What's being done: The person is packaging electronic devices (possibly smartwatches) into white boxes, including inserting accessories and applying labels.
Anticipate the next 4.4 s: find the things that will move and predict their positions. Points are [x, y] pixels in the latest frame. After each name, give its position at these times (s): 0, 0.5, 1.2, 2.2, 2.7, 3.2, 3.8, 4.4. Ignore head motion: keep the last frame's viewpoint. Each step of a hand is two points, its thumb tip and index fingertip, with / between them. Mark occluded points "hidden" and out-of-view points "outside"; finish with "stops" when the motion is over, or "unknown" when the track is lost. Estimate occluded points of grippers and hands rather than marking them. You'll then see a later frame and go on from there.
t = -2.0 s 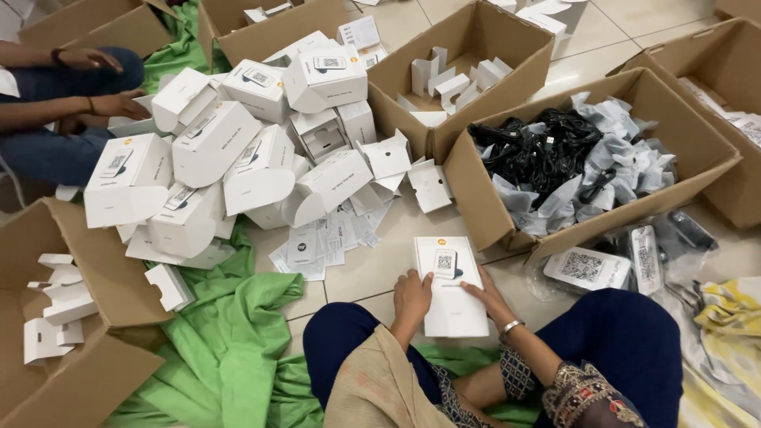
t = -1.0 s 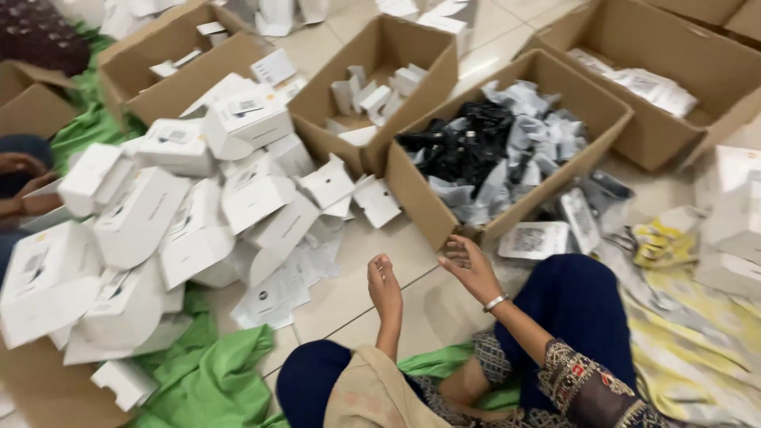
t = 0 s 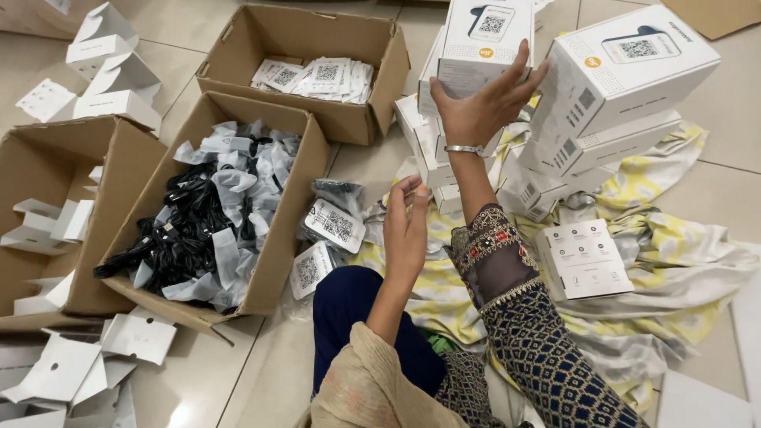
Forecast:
white product box: [438, 86] [458, 140] [381, 220] [233, 404] [261, 373] [243, 367] [251, 360] [218, 390]
white product box: [487, 42] [429, 36] stops
QR code card: hidden hidden hidden hidden hidden outside [205, 365] [314, 111]
left hand: [422, 191]/[417, 179] [366, 218]/[366, 207] [356, 257]/[355, 248] [186, 417]/[192, 418] [205, 395]/[211, 388] [207, 397]/[219, 379] [265, 368]/[211, 357] [327, 227]/[310, 193]
right hand: [436, 79]/[530, 42] [523, 123]/[527, 143] [372, 248]/[401, 192] [260, 354]/[244, 387] [271, 378]/[276, 368] [278, 426]/[217, 390] [259, 311]/[281, 311] [351, 108]/[347, 112]

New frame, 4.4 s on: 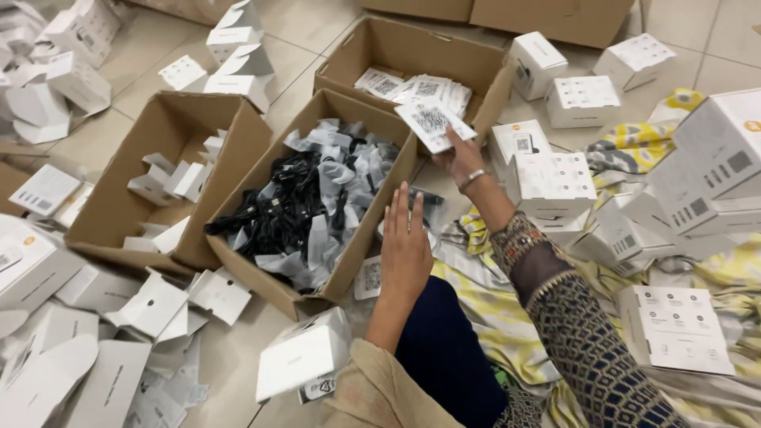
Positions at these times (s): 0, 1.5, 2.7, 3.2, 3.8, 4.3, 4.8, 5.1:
white product box: [304, 357] [297, 344] [295, 358] [301, 345] [273, 366] [272, 383] [305, 377] [321, 364]
QR code card: [433, 122] [406, 97] stops
device in plastic bag: [319, 388] [301, 376] [332, 376] [415, 229] [441, 248] stops
coiled black cable: hidden hidden hidden hidden hidden [287, 396] [313, 383] [324, 377]
left hand: [422, 228]/[417, 194] [269, 334]/[268, 324] [264, 345]/[243, 344] [270, 347]/[273, 342] [236, 348]/[245, 342] [236, 363]/[252, 359] [273, 346]/[285, 340] [292, 337]/[304, 337]
right hand: [449, 127]/[443, 130] [303, 355]/[298, 326] [345, 363]/[324, 364] [430, 236]/[428, 237] [314, 399]/[268, 361] [346, 421]/[301, 387] [334, 386]/[317, 397] [343, 371]/[326, 383]

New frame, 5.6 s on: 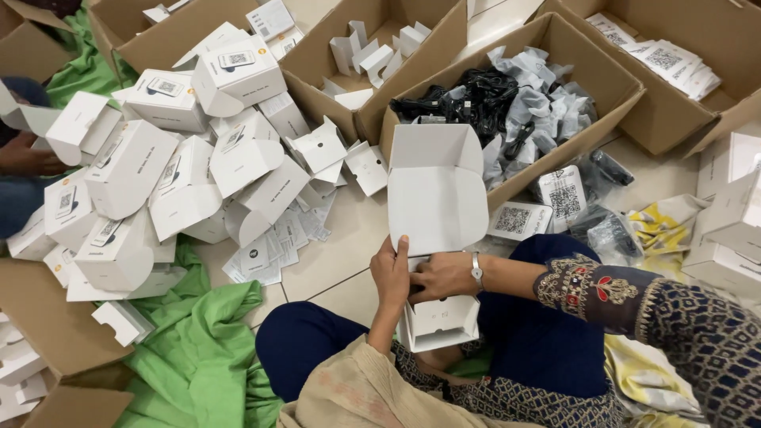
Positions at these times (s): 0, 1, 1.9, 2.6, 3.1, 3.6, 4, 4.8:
white product box: [440, 267] [396, 253] [393, 245] [402, 248] [395, 243] [397, 237] [397, 242] [392, 256]
coiled black cable: [416, 283] [388, 251] [389, 248] [395, 258] [425, 168] hidden hidden hidden
left hand: [403, 235]/[404, 238] [381, 281]/[373, 264] [393, 276]/[377, 259] [396, 284]/[387, 267] [395, 278]/[382, 264] [396, 254]/[363, 235] [389, 252]/[376, 243] [346, 246]/[358, 236]
right hand: [441, 290]/[410, 298] [398, 256]/[397, 249] [404, 240]/[394, 240] [408, 259]/[409, 252] [439, 171]/[436, 151] [419, 278]/[402, 235] [414, 266]/[401, 240] [438, 262]/[430, 262]

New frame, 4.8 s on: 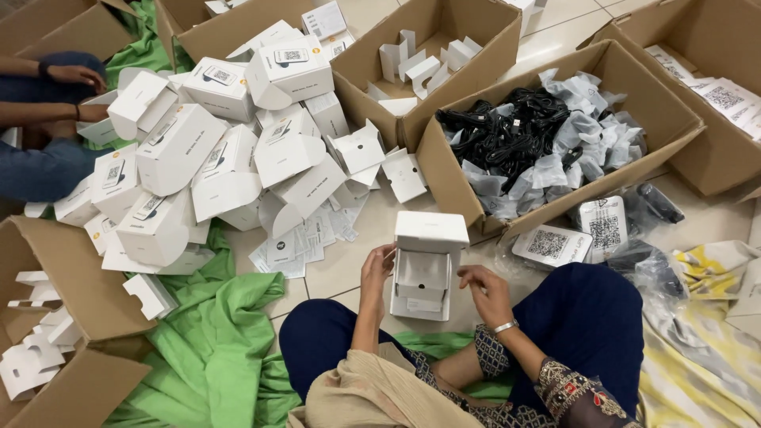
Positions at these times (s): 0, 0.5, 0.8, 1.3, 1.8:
white product box: [424, 269] [432, 282] [436, 283] [439, 284] [444, 284]
left hand: [379, 254]/[391, 245] [393, 258]/[403, 262] [400, 258]/[403, 252] [404, 261]/[411, 251] [411, 263]/[414, 254]
right hand: [471, 280]/[464, 279] [474, 267]/[467, 266] [478, 255]/[467, 261] [472, 255]/[463, 263] [476, 258]/[469, 266]

